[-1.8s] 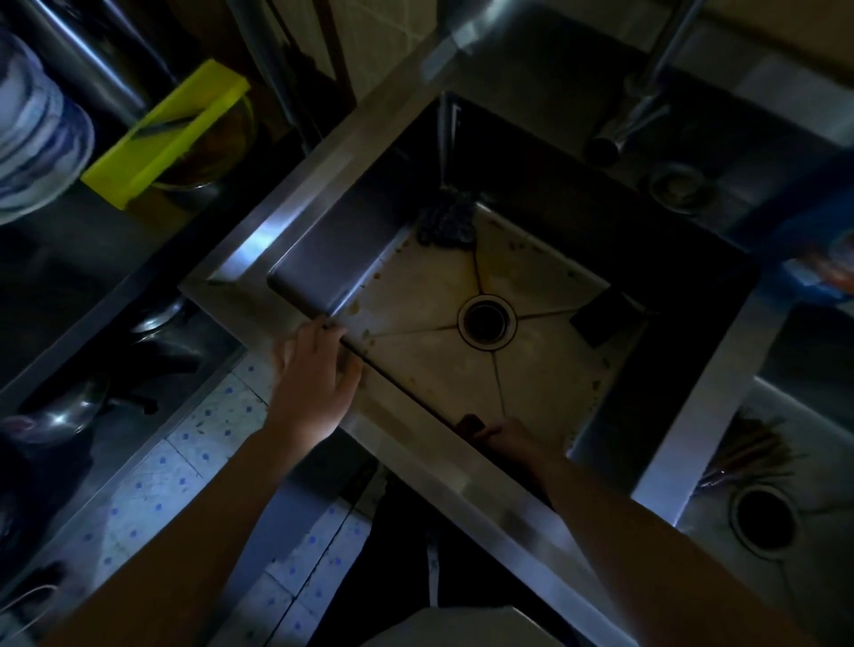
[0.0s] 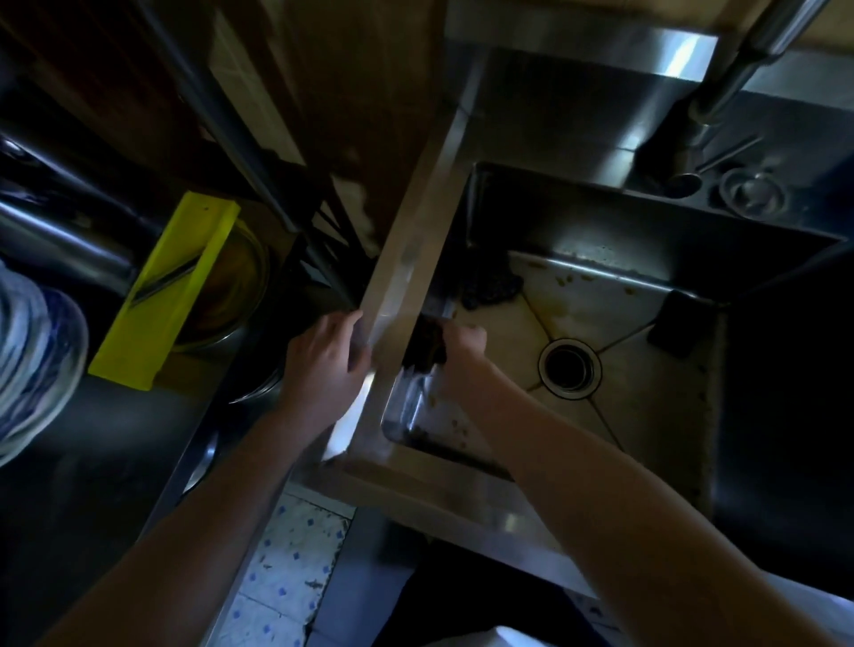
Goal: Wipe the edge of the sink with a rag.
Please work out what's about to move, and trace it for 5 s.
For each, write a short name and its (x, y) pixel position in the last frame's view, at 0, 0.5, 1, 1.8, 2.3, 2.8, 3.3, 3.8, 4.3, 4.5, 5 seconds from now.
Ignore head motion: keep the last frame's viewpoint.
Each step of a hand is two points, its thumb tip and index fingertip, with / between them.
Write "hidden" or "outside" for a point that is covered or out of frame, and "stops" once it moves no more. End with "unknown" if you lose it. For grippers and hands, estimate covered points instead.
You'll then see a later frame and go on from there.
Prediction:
dark gray rag: (426, 344) (421, 368) (423, 352) (432, 326) (441, 296) (449, 275) (414, 382) (426, 337) (490, 400) (539, 420) (664, 470)
left hand: (365, 351)/(356, 317) (377, 329)/(367, 296) (394, 311)/(384, 274) (412, 267)/(417, 246) (401, 268)/(414, 239) (432, 237)/(436, 204) (434, 249)/(437, 222) (399, 328)/(404, 291) (460, 383)/(458, 344) (477, 416)/(470, 376) (614, 494)/(590, 451)
right hand: (438, 329)/(438, 334) (422, 358)/(416, 363) (432, 351)/(426, 342) (433, 327)/(428, 329) (447, 284)/(440, 285) (450, 280)/(440, 274) (427, 369)/(411, 372) (432, 347)/(417, 340) (500, 397)/(488, 390) (548, 421)/(536, 409) (680, 463)/(649, 452)

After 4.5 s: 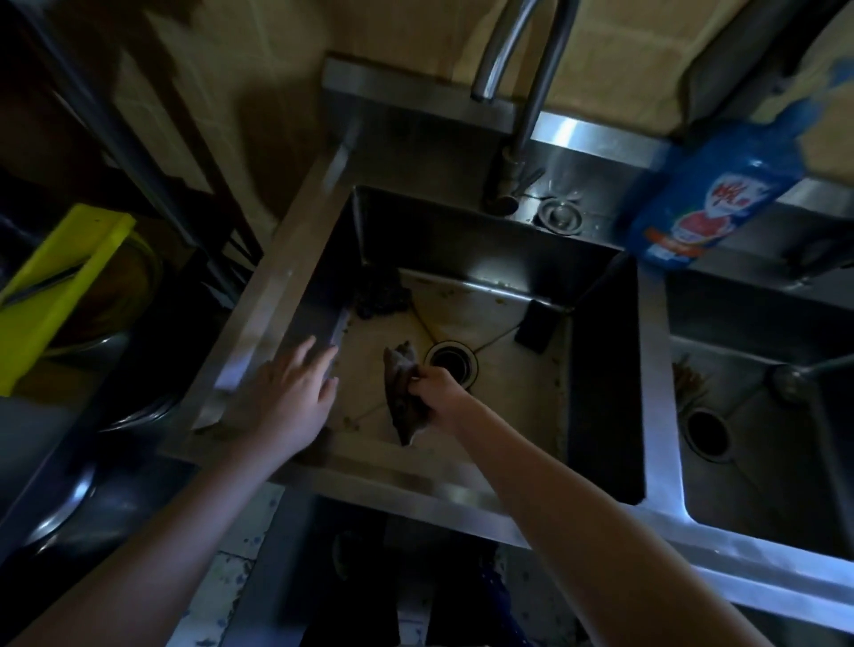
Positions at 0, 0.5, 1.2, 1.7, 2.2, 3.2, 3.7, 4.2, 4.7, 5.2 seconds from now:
dark gray rag: (403, 391) (504, 425) (585, 478) (593, 375) (603, 466) (587, 449) (588, 442) (589, 435) (562, 453) (474, 375)
left hand: (337, 376)/(334, 346) (453, 436)/(436, 405) (526, 458)/(502, 433) (523, 460)/(500, 432) (546, 466)/(523, 440) (544, 436)/(524, 415) (532, 431)/(511, 410) (518, 424)/(500, 403) (467, 379)/(460, 357) (400, 304)/(399, 281)
right hand: (408, 390)/(403, 384) (514, 417)/(494, 413) (598, 457)/(589, 475) (593, 371)/(589, 366) (598, 442)/(619, 441) (589, 426)/(580, 421) unknown

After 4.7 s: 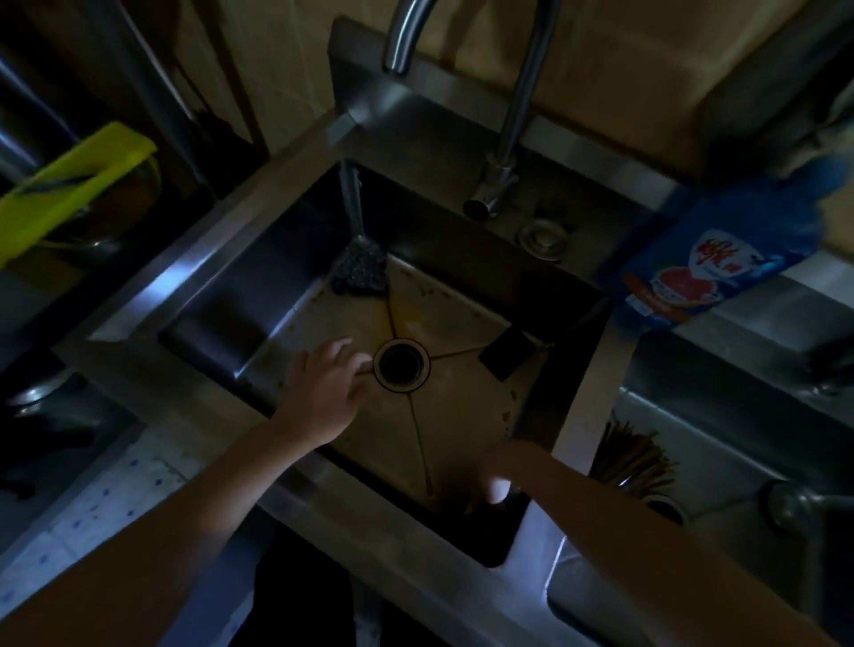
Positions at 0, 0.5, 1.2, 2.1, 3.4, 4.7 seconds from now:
dark gray rag: (462, 488) (395, 380) (458, 271) (382, 214) (388, 213) (445, 251)
left hand: (364, 379)/(370, 355) (330, 285)/(341, 263) (343, 192)/(364, 165) (357, 173)/(378, 160) (345, 170)/(385, 163) (341, 179)/(380, 162)
right hand: (493, 487)/(484, 474) (407, 377)/(400, 370) (462, 270)/(464, 271) (370, 205)/(381, 213) (380, 207)/(388, 215) (437, 249)/(443, 250)

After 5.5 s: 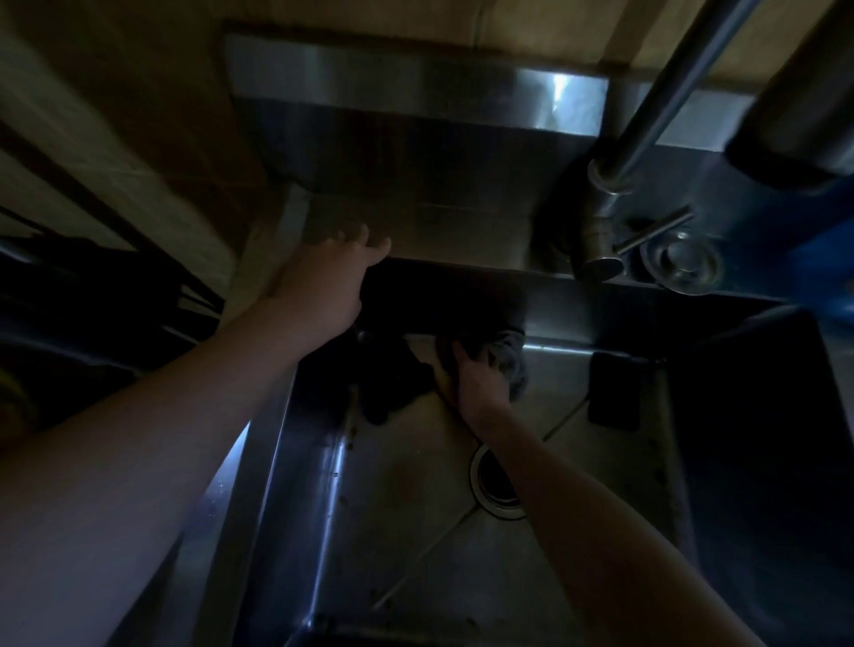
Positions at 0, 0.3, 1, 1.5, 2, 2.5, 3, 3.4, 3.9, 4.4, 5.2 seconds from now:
dark gray rag: (486, 360) (464, 357) (529, 367) (491, 379) (462, 387) (490, 390) (513, 373) (476, 442) (404, 476) (365, 437) (377, 474)
left hand: (348, 280)/(389, 226) (349, 279)/(391, 223) (349, 275)/(387, 225) (345, 276)/(387, 224) (346, 277)/(390, 226) (348, 277)/(389, 224) (351, 279)/(388, 225) (354, 289)/(389, 224) (286, 370)/(288, 312) (266, 385)/(278, 337) (275, 395)/(278, 341)
right hand: (461, 375)/(457, 337) (446, 369)/(429, 334) (501, 386)/(497, 346) (465, 406)/(456, 378) (449, 430)/(423, 390) (480, 435)/(460, 394) (481, 393)/(480, 357) (466, 492)/(439, 449) (403, 515)/(371, 490) (356, 462)/(351, 419) (378, 509)/(355, 470)

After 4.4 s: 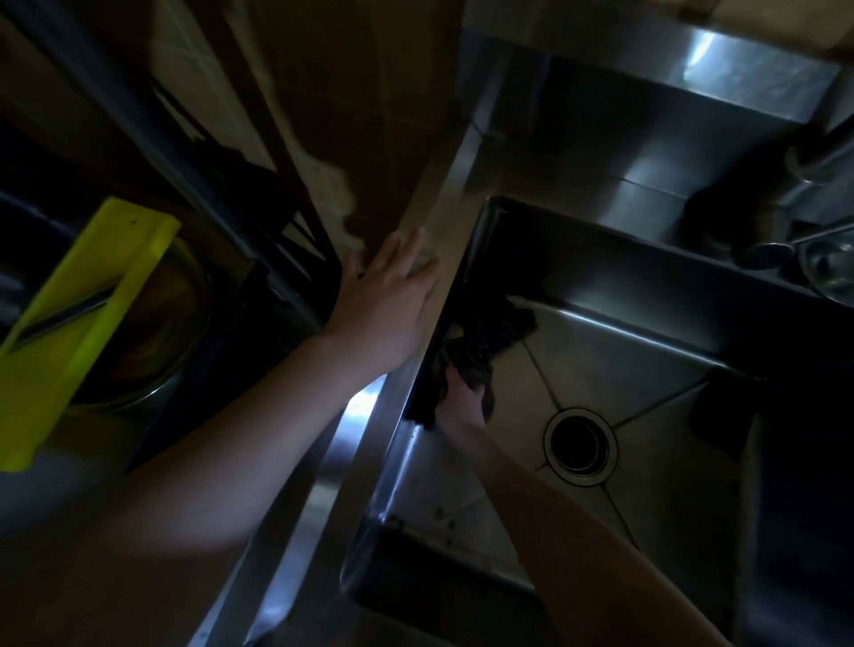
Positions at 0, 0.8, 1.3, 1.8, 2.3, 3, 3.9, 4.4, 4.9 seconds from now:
dark gray rag: (456, 376) (461, 411) (422, 501) (540, 538) (461, 502) (629, 577) (611, 581) (683, 559) (758, 536)
left hand: (423, 293)/(438, 256) (440, 300)/(447, 257) (399, 382)/(401, 336) (410, 458)/(398, 393) (412, 475)/(394, 420) (494, 646)/(463, 584) outside/(521, 636) outside/(601, 638) (687, 627)/(651, 556)
right hand: (446, 395)/(445, 358) (458, 441)/(441, 403) (409, 539)/(385, 516) (552, 595)/(519, 558) (467, 555)/(438, 539) (666, 635)/(617, 601) (645, 617)/(597, 584) unknown

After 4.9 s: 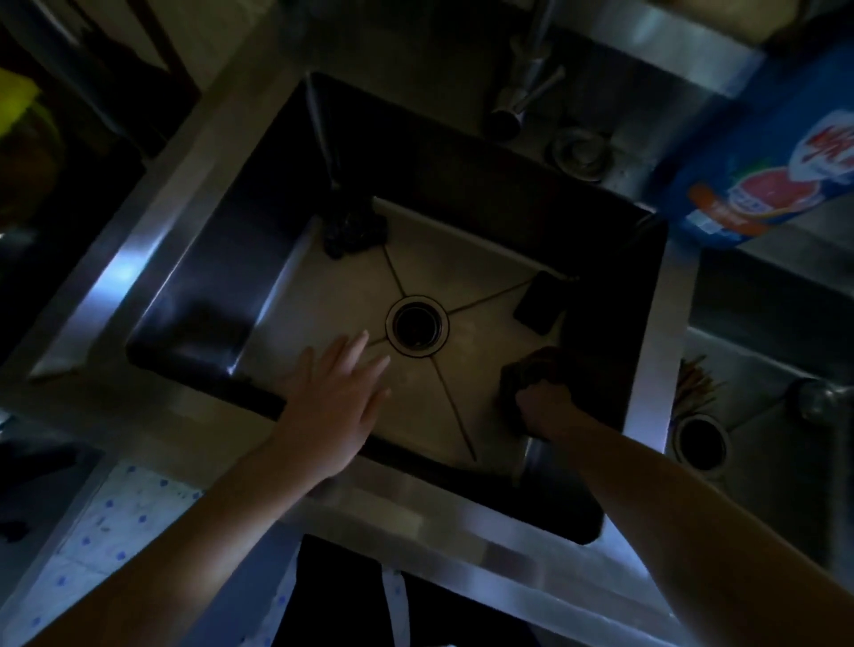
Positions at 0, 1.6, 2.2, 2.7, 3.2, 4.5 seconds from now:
dark gray rag: (534, 386) (522, 361) (515, 366) (487, 434) (490, 351) (418, 266)
left hand: (390, 385)/(390, 353) (525, 208)/(541, 154) (527, 206)/(540, 157) (521, 204)/(538, 161) (434, 223)/(453, 188) (273, 197)/(276, 149)
right hand: (530, 404)/(527, 389) (505, 383)/(532, 345) (511, 382)/(530, 354) (495, 433)/(499, 432) (473, 361)/(477, 347) (408, 272)/(405, 249)

